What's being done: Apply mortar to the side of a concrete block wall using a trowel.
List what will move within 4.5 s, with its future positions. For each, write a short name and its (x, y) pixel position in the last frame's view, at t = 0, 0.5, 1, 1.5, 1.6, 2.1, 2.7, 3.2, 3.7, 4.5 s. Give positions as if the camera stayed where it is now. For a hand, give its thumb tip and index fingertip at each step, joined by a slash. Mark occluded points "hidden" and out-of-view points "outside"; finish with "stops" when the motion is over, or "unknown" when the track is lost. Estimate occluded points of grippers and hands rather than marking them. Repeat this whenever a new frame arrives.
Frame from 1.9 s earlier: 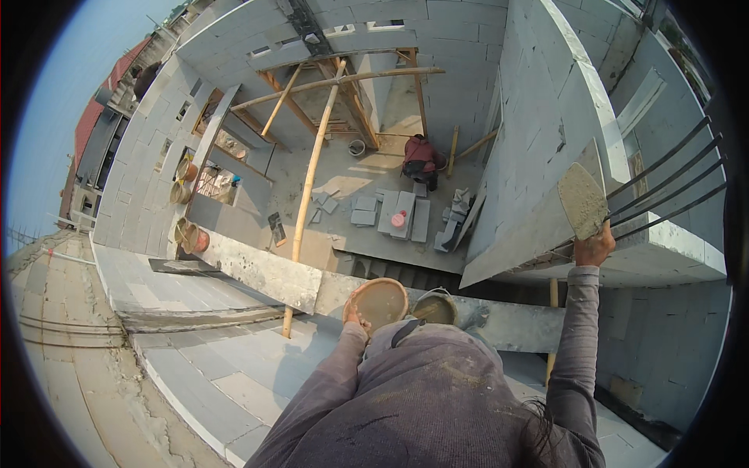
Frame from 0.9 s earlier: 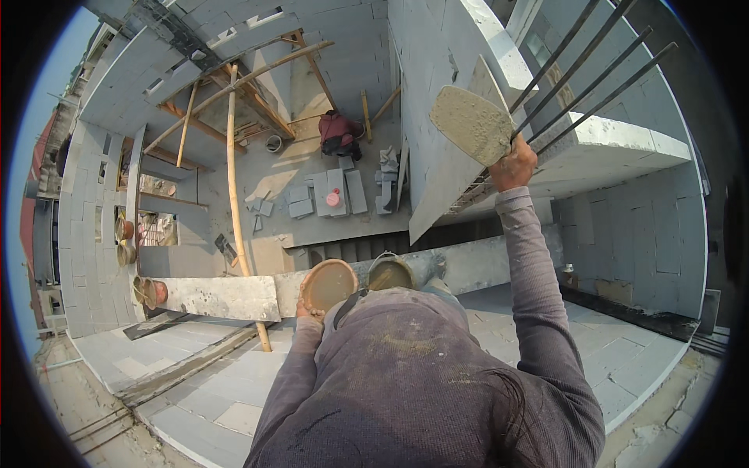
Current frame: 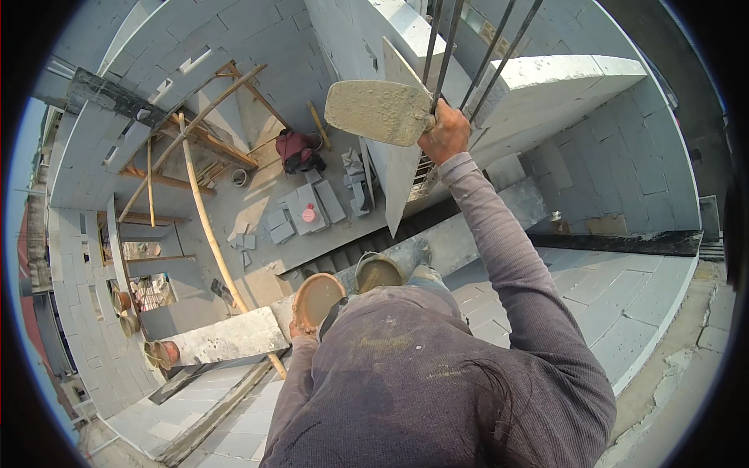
mortar-covered trowel: (383, 113) (382, 113) (383, 113) (378, 113) (377, 113) (374, 113) (374, 114) (380, 113) (394, 108) (397, 107)

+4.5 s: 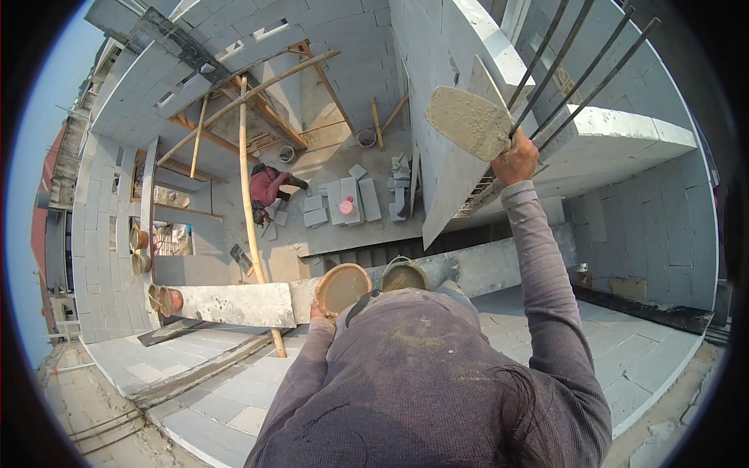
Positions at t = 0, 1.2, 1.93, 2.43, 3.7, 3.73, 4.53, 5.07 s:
mortar-covered trowel: (473, 124) (482, 110) (475, 108) (472, 114) (467, 115) stops

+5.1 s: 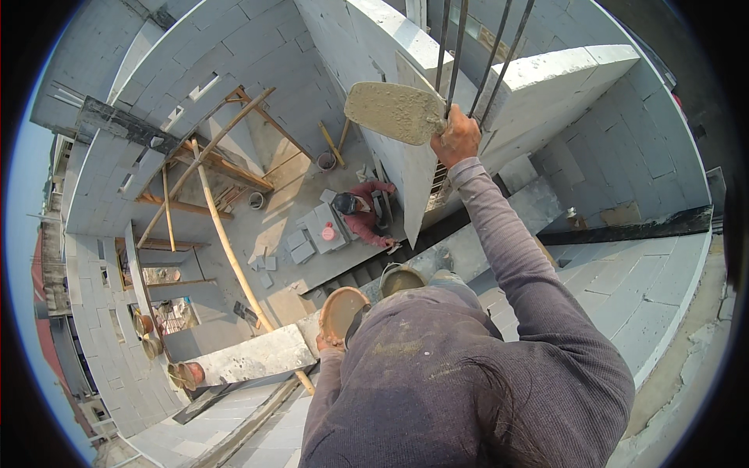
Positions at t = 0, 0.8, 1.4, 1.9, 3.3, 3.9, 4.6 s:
mortar-covered trowel: (398, 113) (404, 109) (396, 127) (398, 137) (416, 99) (407, 103) (408, 103)
right hand: (435, 124)/(448, 120) (436, 130)/(446, 118) (437, 143)/(443, 134) (442, 143)/(446, 132) (447, 122)/(453, 114) stops

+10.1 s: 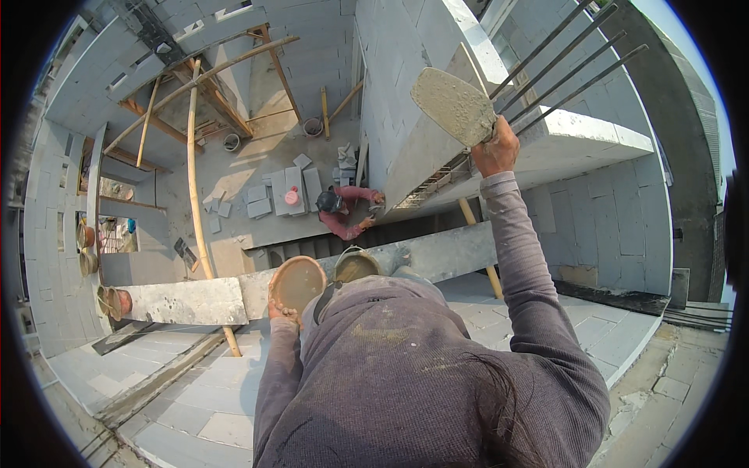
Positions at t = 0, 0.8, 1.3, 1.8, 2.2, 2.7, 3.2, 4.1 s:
mortar-covered trowel: (456, 108) (453, 108) (451, 109) (444, 110) (428, 105) (426, 104) (426, 105) (441, 110)

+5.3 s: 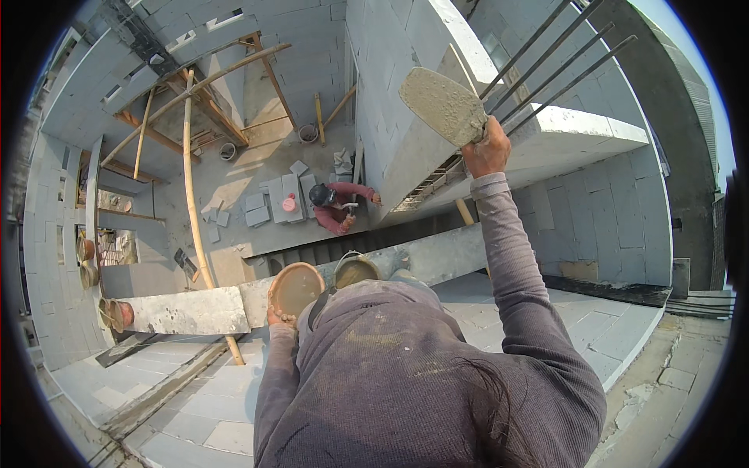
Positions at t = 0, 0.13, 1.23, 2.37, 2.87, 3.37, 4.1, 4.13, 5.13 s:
mortar-covered trowel: (446, 108) (445, 108) (441, 111) (432, 114) (422, 113) stops

